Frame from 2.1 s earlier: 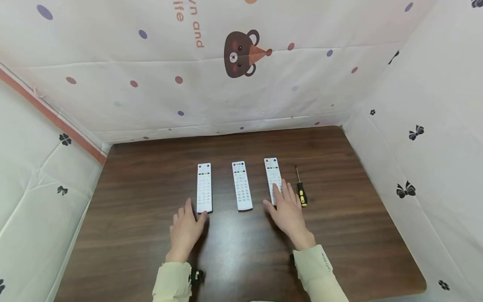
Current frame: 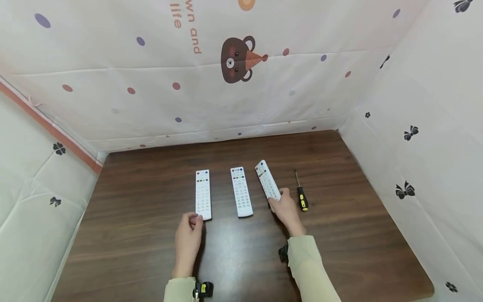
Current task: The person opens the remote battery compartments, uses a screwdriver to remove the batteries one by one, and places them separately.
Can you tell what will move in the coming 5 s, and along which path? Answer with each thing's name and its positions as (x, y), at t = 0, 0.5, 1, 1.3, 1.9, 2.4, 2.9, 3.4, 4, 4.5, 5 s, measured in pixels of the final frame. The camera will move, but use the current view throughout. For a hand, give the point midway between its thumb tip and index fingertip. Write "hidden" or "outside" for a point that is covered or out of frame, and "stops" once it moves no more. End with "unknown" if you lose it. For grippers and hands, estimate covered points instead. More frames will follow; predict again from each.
white remote control: (269, 185) (254, 187) (221, 203) (215, 206) (219, 210) (217, 210) (216, 210) (217, 210) (223, 212) stops
white battery cover: hidden hidden hidden (224, 222) (221, 228) (221, 226) (226, 221) (233, 210) (267, 191) (285, 190) (282, 191)
left hand: (199, 218) (221, 210) (225, 211) (220, 212) (222, 217) (222, 218) (222, 217) (222, 219) (228, 223) stops
right hand: (277, 196) (259, 198) (229, 215) (222, 221) (223, 224) (223, 223) (225, 222) (234, 212) (268, 192) (286, 190) (286, 191)

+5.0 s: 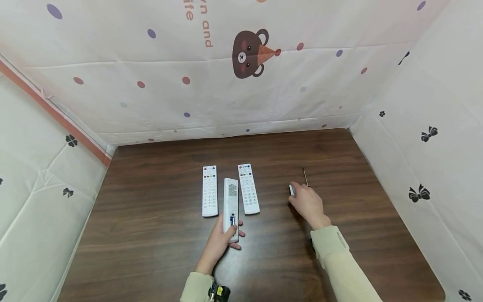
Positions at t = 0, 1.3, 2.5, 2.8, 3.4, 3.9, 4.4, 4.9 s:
white remote control: (231, 209) (230, 209) (230, 210) (230, 210) (227, 209) (221, 206) (218, 206) (217, 206)
black and yellow screwdriver: (306, 180) (306, 180) (315, 192) (313, 193) (301, 193) (277, 211) (259, 221) (257, 225)
small blue battery: (234, 220) (233, 220) (233, 221) (233, 222) (231, 220) (227, 217) stops
left hand: (236, 223) (235, 222) (235, 220) (235, 221) (233, 218) (228, 216) stops
right hand: (294, 190) (296, 192) (313, 193) (314, 193) (300, 190) (270, 204) (260, 219) (259, 226)

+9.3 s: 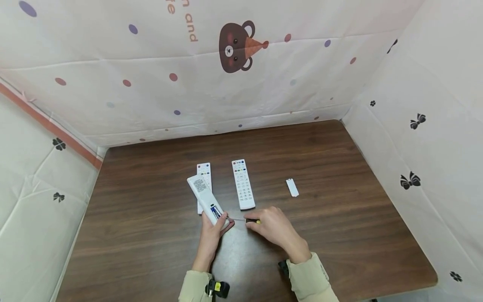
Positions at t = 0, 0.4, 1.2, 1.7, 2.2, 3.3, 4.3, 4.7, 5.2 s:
white remote control: (208, 202) (208, 203) (209, 204) (210, 204) (214, 203) (220, 205) stops
black and yellow screwdriver: (247, 221) (247, 220) (248, 220) (245, 212) (240, 214) (241, 215) (246, 215) (245, 211) (250, 209)
small blue battery: (217, 211) (217, 212) (217, 213) (219, 217) (221, 217) (224, 221) (225, 222) (225, 219) (225, 218)
right hand: (246, 223) (247, 223) (250, 219) (248, 216) (242, 217) (240, 218) (245, 219) (246, 215) (251, 212)

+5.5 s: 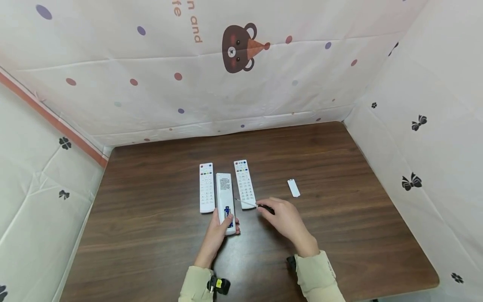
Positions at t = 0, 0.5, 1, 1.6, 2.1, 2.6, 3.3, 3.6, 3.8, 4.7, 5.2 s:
white remote control: (226, 204) (238, 198) (265, 178) (283, 167) (285, 168) (286, 169) (280, 167) (277, 169) (276, 173) (278, 186) (280, 187)
black and yellow screwdriver: (258, 206) (266, 202) (283, 193) (300, 191) (304, 192) (303, 194) (300, 194) (301, 195) (300, 195) (306, 192) (312, 188)
small blue battery: (229, 217) (243, 210) (272, 192) hidden hidden hidden (292, 188) stops
small blue battery: (226, 216) (239, 209) hidden hidden hidden hidden hidden hidden (289, 192) stops
left hand: (230, 212) (242, 207) (269, 191) (282, 180) (286, 180) (287, 181) (282, 178) (278, 178) (276, 181) (276, 191) (279, 194)
right hand: (259, 208) (266, 204) (283, 194) (302, 195) (305, 196) (304, 197) (302, 197) (302, 197) (301, 196) (310, 194) (316, 189)

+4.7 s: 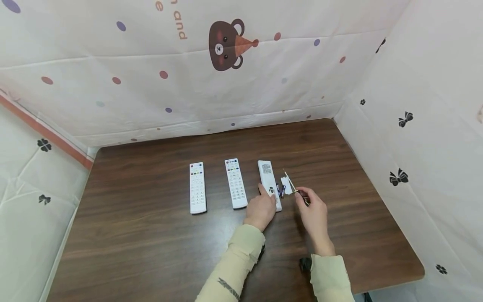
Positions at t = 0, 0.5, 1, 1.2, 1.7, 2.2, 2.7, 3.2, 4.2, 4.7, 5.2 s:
left hand: (267, 190) (270, 193) (271, 194) (272, 195) (272, 195) (272, 198) (259, 198) (226, 198) (222, 207) stops
right hand: (301, 192) (306, 188) (301, 186) (300, 187) (298, 188) (298, 188) (289, 184) (263, 191) (240, 188) (238, 189) (241, 192)

